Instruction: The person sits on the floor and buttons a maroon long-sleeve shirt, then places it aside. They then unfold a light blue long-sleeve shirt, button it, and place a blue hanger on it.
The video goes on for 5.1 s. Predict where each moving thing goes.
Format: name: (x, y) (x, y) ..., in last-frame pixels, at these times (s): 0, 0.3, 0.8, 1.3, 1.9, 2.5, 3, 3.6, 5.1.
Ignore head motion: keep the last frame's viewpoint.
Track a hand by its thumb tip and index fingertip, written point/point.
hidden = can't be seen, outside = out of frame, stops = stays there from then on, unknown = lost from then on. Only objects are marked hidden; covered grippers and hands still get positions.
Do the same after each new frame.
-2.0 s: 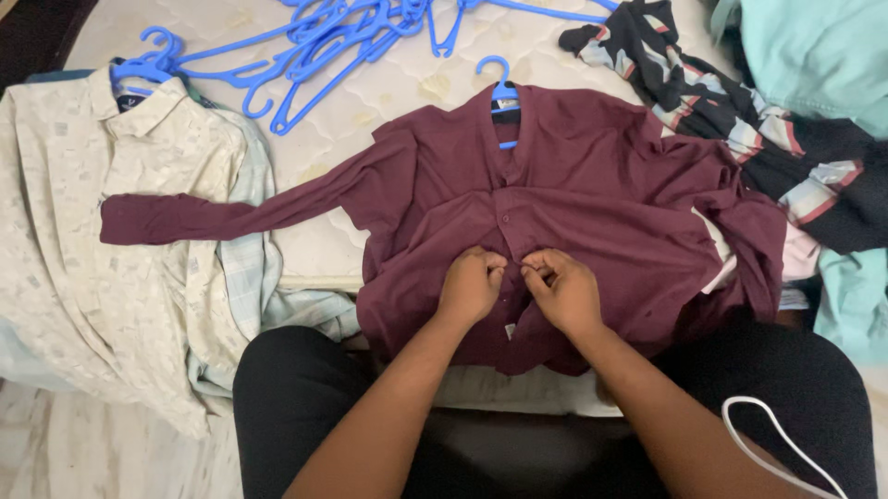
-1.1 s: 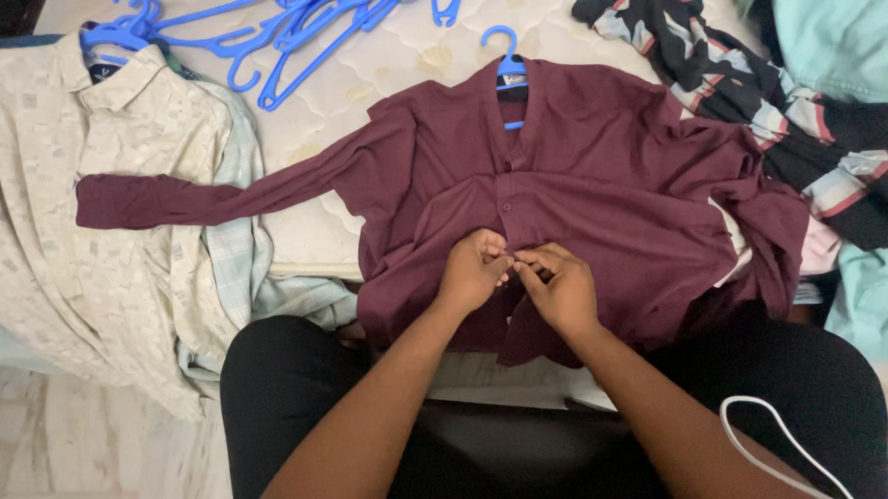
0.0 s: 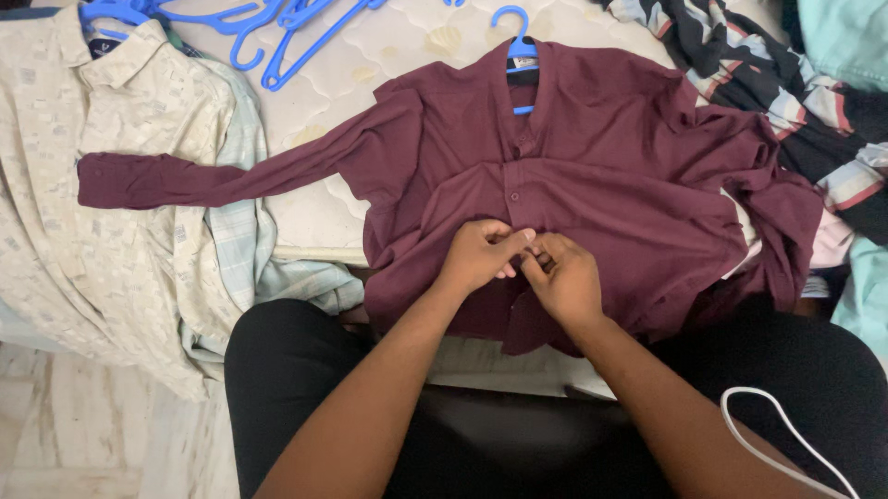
left hand: (529, 234)/(522, 246) (526, 231)/(522, 247) (526, 232)/(522, 247) (529, 239)/(528, 250) (530, 244)/(528, 250) (526, 240)/(524, 239) (513, 239)/(516, 240) (509, 244)/(506, 242) (525, 270)/(514, 270)
right hand: (524, 254)/(533, 249) (527, 254)/(526, 245) (529, 255)/(528, 249) (534, 250)/(533, 245) (541, 250)/(535, 244) (525, 246)/(529, 239) (540, 234)/(534, 232) (588, 287)/(592, 256) (542, 290)/(555, 273)

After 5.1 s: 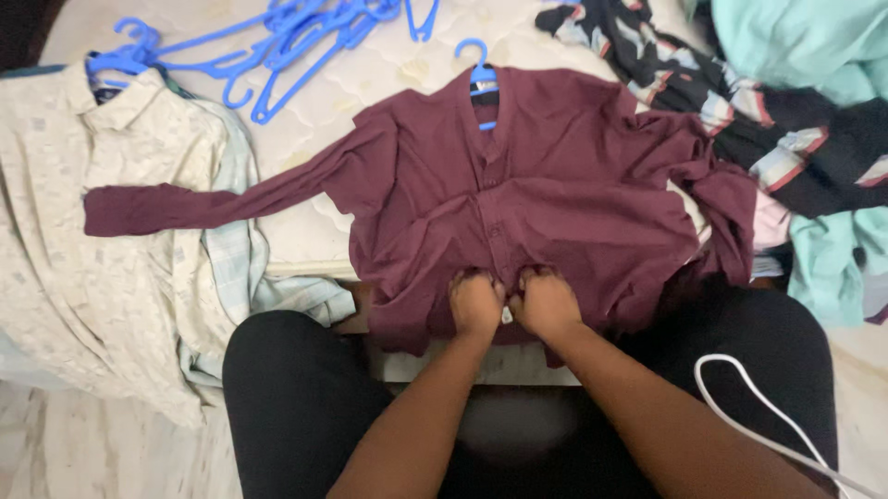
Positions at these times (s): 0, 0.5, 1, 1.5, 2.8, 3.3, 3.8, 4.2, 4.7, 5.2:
left hand: (499, 284)/(489, 285) (504, 292)/(493, 276) (509, 297)/(503, 289) (532, 335)/(523, 325) (515, 319)/(506, 297) (517, 309)/(525, 299) (504, 293)/(510, 291) (506, 300)/(512, 291) (511, 301)/(515, 292) (512, 305)/(513, 296)
right hand: (516, 300)/(526, 284) (527, 314)/(531, 289) (538, 296)/(539, 289) (545, 318)/(555, 317) (527, 327)/(522, 311) (522, 324)/(517, 310) (519, 323)/(514, 311) (523, 320)/(520, 312) (527, 314)/(521, 304) (525, 310)/(518, 304)

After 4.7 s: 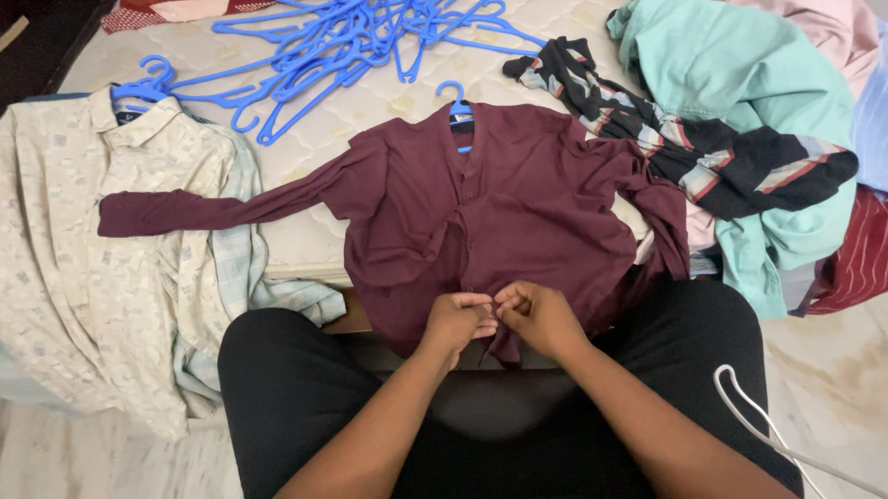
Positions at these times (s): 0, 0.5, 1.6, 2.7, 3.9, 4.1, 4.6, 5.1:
maroon long-sleeve shirt: (497, 225) (494, 229) (506, 231) (503, 227) (480, 221) (472, 210) (469, 196) (476, 196)
left hand: (489, 306)/(492, 300) (489, 311)/(491, 304) (493, 322)/(483, 307) (498, 323)/(499, 298) (402, 217)/(383, 187) (399, 198)/(383, 168) (408, 157)/(382, 131) (403, 128)/(393, 112)
right hand: (502, 312)/(497, 303) (501, 312)/(495, 308) (509, 328)/(503, 327) (505, 315)/(499, 313) (522, 213)/(545, 179) (511, 197)/(536, 157) (499, 154)/(522, 126) (508, 124)/(546, 91)

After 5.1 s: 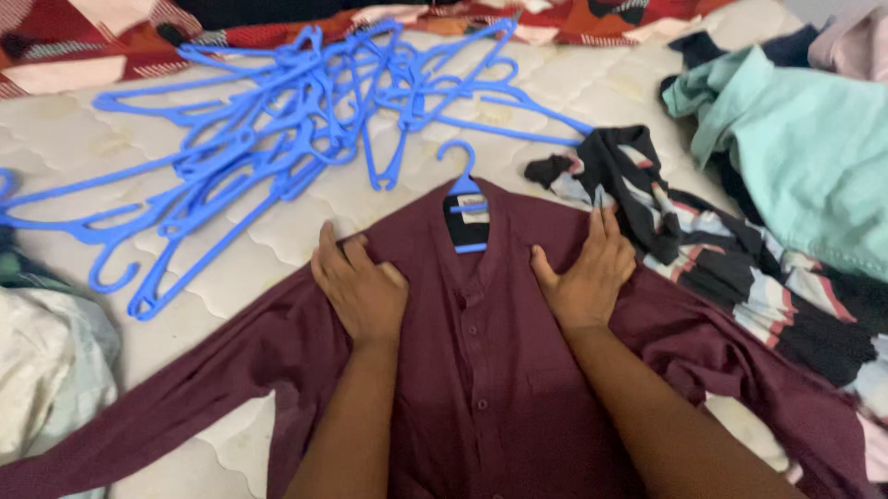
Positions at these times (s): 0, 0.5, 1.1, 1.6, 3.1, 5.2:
maroon long-sleeve shirt: (493, 374) (496, 462) outside outside outside hidden
blue plastic hanger: (465, 186) (469, 221) (495, 351) (486, 426) (335, 464) hidden
left hand: (378, 264)/(362, 243) (369, 312)/(358, 278) outside/(348, 472) outside outside unknown
right hand: (536, 251)/(596, 212) (561, 295)/(597, 251) outside/(670, 463) outside outside (442, 399)/(489, 332)

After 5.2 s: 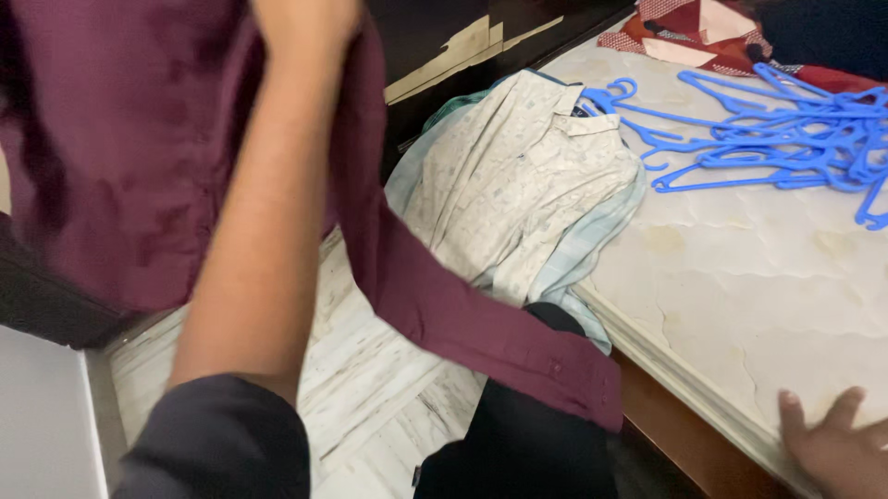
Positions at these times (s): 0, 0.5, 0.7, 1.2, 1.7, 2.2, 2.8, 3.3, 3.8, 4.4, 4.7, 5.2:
maroon long-sleeve shirt: hidden (437, 178) (464, 201) (468, 189) (482, 185) (493, 203) (550, 211) stops
blue plastic hanger: hidden (490, 44) (537, 78) (549, 102) (563, 108) stops
right hand: (789, 400)/(873, 398) (821, 352)/outside unknown

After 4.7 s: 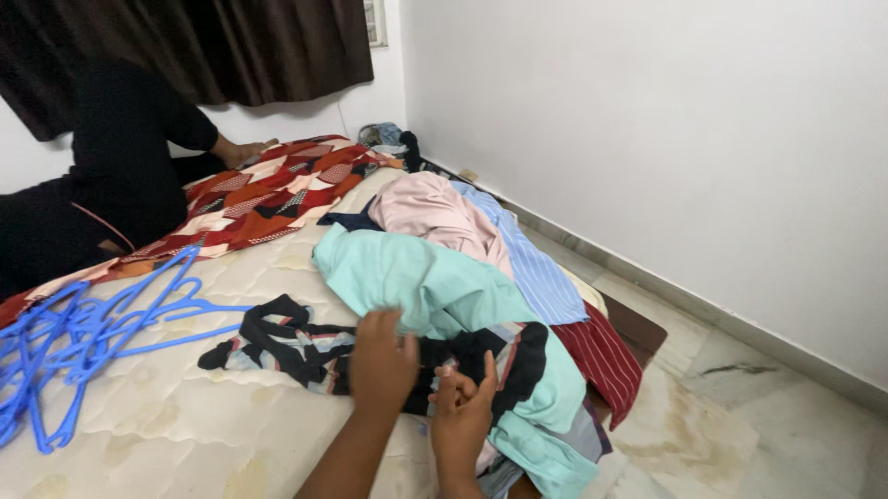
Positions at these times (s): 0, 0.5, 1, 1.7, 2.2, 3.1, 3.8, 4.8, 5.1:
light blue long-sleeve shirt: (430, 288) (438, 303) (405, 314) outside outside outside outside outside outside
left hand: (407, 340)/(396, 312) (390, 301)/(376, 300) (196, 170)/(200, 187) outside outside outside outside outside outside
right hand: (446, 373)/(483, 356) (446, 385)/(444, 375) (438, 390)/(421, 395) (423, 408)/(406, 416) (393, 469)/(377, 479) outside outside outside outside

